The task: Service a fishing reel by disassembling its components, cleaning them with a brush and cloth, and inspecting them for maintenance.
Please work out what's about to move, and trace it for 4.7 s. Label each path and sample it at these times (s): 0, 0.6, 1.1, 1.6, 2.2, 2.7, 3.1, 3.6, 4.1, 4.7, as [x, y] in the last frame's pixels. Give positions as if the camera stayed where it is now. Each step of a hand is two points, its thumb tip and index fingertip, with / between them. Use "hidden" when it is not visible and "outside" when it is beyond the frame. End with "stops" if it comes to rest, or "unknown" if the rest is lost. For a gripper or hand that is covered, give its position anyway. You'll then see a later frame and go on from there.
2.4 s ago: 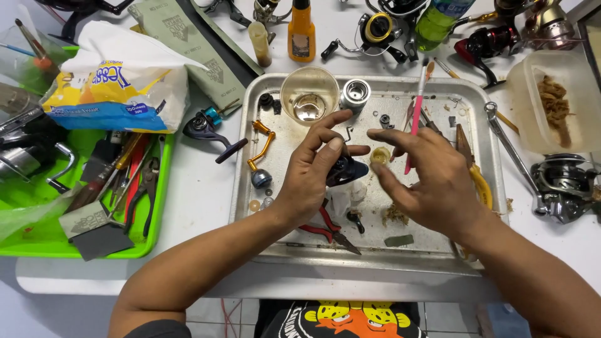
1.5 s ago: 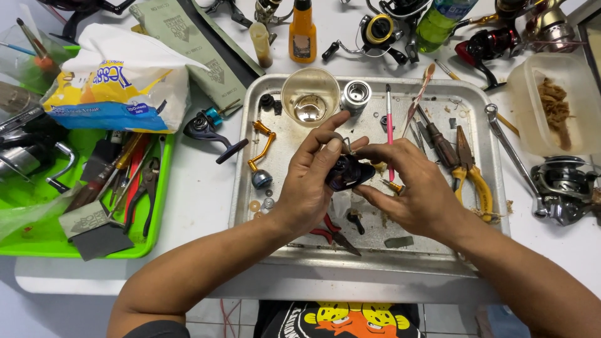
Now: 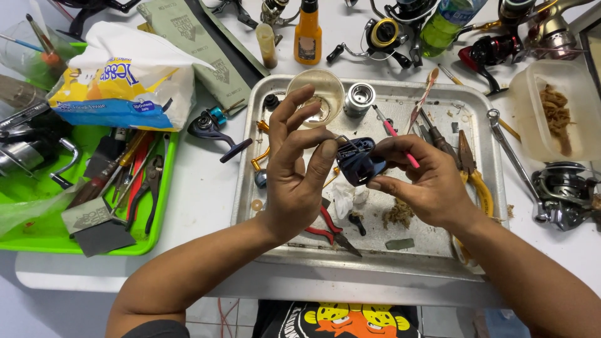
dark blue reel rotor: [360, 161] [366, 154] [367, 155] [366, 156] [365, 158] [365, 162] [365, 161] [362, 154] [354, 143] [330, 150]
pink-handled brush: [394, 135] [402, 130] [400, 131] [399, 133] [397, 136] [393, 137] [392, 135] [393, 129] [438, 105] [438, 142]
small bent metal spring pin: [342, 140] [342, 147] [356, 147] hidden hidden hidden hidden hidden hidden hidden
left hand: [331, 146]/[332, 144] [338, 157]/[338, 157] [343, 163]/[346, 158] [339, 163]/[336, 157] [337, 168]/[334, 164] [342, 177]/[332, 171] [349, 187]/[336, 172] [365, 188]/[343, 131] [355, 170]/[340, 125] [328, 176]/[316, 130]
right hand: [374, 185]/[377, 151] [381, 180]/[386, 145] [381, 181]/[385, 145] [378, 181]/[383, 147] [378, 182]/[383, 148] [380, 188]/[384, 150] [380, 184]/[386, 149] [379, 180]/[381, 145] [428, 159]/[396, 130] [438, 161]/[445, 161]

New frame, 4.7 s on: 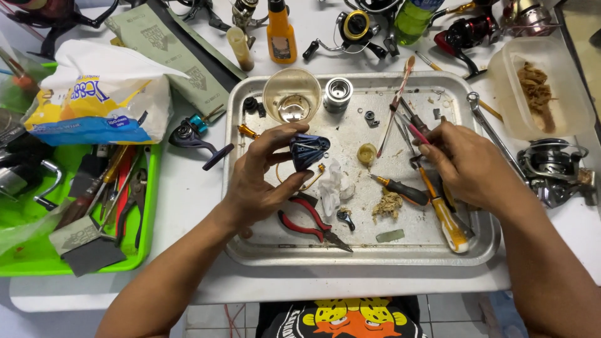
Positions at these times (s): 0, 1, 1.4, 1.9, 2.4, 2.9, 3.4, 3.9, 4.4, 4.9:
dark blue reel rotor: [308, 150] [301, 148] [319, 166] [324, 167] [329, 170] [332, 175] [325, 172] [333, 193] [340, 210] [333, 193]
pink-handled brush: [417, 133] [388, 172] [369, 160] stops
metal tweezers: [405, 134] [405, 134] [400, 125] [419, 119] [393, 158] [364, 172] [364, 170] [371, 161] [369, 157] [382, 156]
left hand: [309, 176]/[291, 132] [305, 171]/[281, 131] [320, 188]/[304, 153] [322, 190]/[310, 157] [328, 191]/[317, 162] [331, 196]/[325, 172] [326, 191]/[313, 158] [327, 217]/[321, 160] [325, 233]/[327, 156] [325, 219]/[318, 149]
right hand: [422, 151]/[429, 150] [404, 182]/[413, 172] [397, 137]/[425, 135] [430, 136]/[436, 120] [411, 171]/[409, 153] [365, 185]/[363, 166] [370, 181]/[366, 165] [365, 171]/[367, 165] [361, 167]/[363, 158] [378, 176]/[382, 153]

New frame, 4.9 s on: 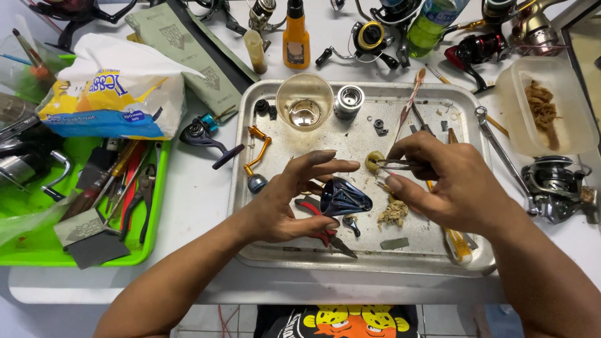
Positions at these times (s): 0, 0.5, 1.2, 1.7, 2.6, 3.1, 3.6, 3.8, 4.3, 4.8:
dark blue reel rotor: [345, 198] [339, 186] [339, 185] [334, 181] [340, 181] [343, 182] [343, 183] [344, 184] [344, 185] [341, 181]
metal tweezers: [394, 164] [373, 187] [376, 187] [376, 182] [386, 189] [390, 192] [389, 192] [388, 192] [388, 192] [396, 181]
left hand: [335, 224]/[333, 154] [339, 208]/[334, 158] [340, 209]/[327, 161] [341, 207]/[326, 160] [338, 206]/[333, 174] [336, 207]/[333, 182] [336, 208]/[334, 183] [338, 209]/[336, 184] [337, 211]/[335, 183] [335, 205]/[328, 173]
right hand: [389, 183]/[393, 161] [380, 198]/[377, 179] [382, 196]/[380, 181] [380, 189]/[386, 179] [389, 199]/[390, 182] [395, 200]/[395, 184] [394, 199]/[392, 182] [393, 199]/[391, 184] [393, 200]/[391, 183] [396, 195]/[398, 169]

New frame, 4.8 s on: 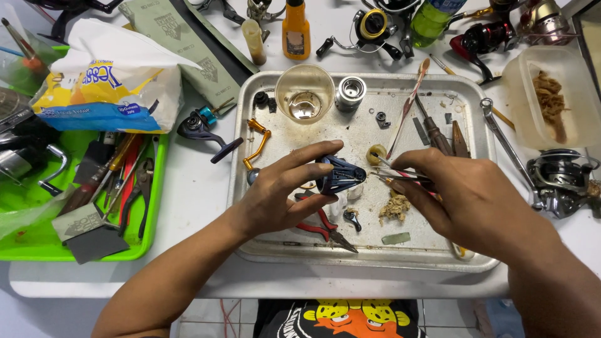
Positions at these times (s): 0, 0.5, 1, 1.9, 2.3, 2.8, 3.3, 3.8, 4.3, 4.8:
metal tweezers: [396, 176] [392, 182] [392, 185] [392, 186] [390, 186] [396, 182] [396, 183] [393, 189] stops
left hand: [334, 200]/[326, 168] [337, 200]/[332, 175] [338, 200]/[337, 179] [339, 200]/[340, 183] [340, 200]/[340, 183] [337, 201]/[332, 176] [338, 204]/[340, 179] [340, 207]/[339, 180] [342, 206]/[342, 182] [343, 203]/[344, 183]
right hand: [396, 190]/[399, 164] [393, 191]/[393, 176] [391, 194]/[391, 182] [392, 197]/[393, 182] [392, 195]/[394, 181] [396, 192]/[399, 179] [395, 194]/[399, 179] [393, 198]/[393, 185] stops

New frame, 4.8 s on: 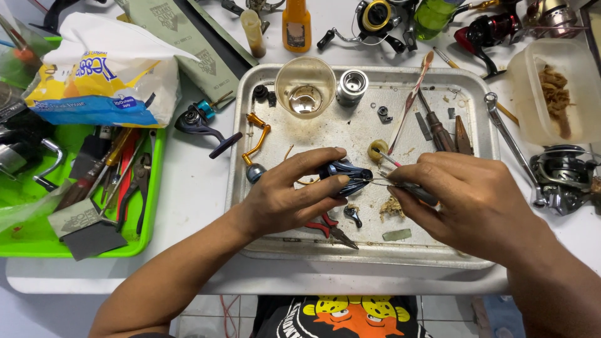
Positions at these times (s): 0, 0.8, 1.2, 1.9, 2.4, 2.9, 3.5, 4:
dark blue reel rotor: [346, 177] [335, 166] [326, 158] [327, 158] [319, 149] [316, 141] [304, 130] [282, 111]
metal tweezers: [394, 184] [402, 178] [386, 206] [390, 232] stops
left hand: [343, 200]/[345, 180] [334, 191]/[330, 163] [327, 185]/[319, 156] [326, 186]/[318, 155] [323, 180]/[291, 130] [319, 169]/[283, 119] [309, 157]/[266, 107] [288, 135]/[239, 91]
right hand: [390, 191]/[395, 178] [405, 193]/[414, 174] [392, 207]/[399, 203] [404, 196]/[410, 179] [455, 116]/[467, 102] [379, 185]/[371, 166] [404, 162]/[411, 137] [500, 89]/[508, 73]

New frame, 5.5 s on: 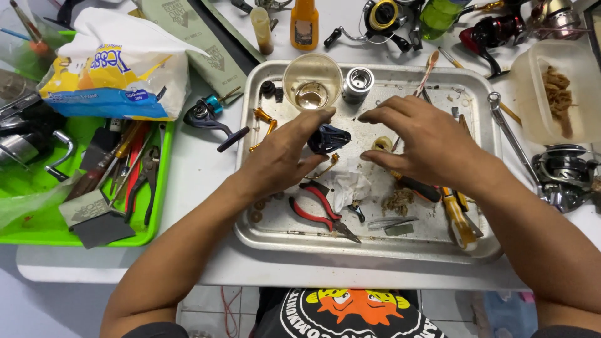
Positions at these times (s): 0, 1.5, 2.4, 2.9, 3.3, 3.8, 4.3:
dark blue reel rotor: [329, 139] [339, 128] [344, 125] stops
crumpled white tissue: [348, 188] [356, 182] [357, 180] [371, 167] [381, 168] [392, 162] [409, 163]
small black plastic cover: [279, 94] [279, 94] [279, 94] [280, 96] [280, 97] [281, 98] [372, 171]
left hand: [324, 159]/[329, 113] [348, 205]/[352, 193] [349, 180]/[344, 180] [310, 126]/[302, 101] [276, 110]/[273, 95] [276, 107]/[269, 97] [368, 185]/[372, 158]
right hand: [365, 160]/[363, 120] [356, 139]/[358, 122] [361, 193]/[356, 165] [376, 171]/[376, 151] [383, 164]/[383, 147] [390, 157]/[380, 143] [409, 163]/[391, 150]

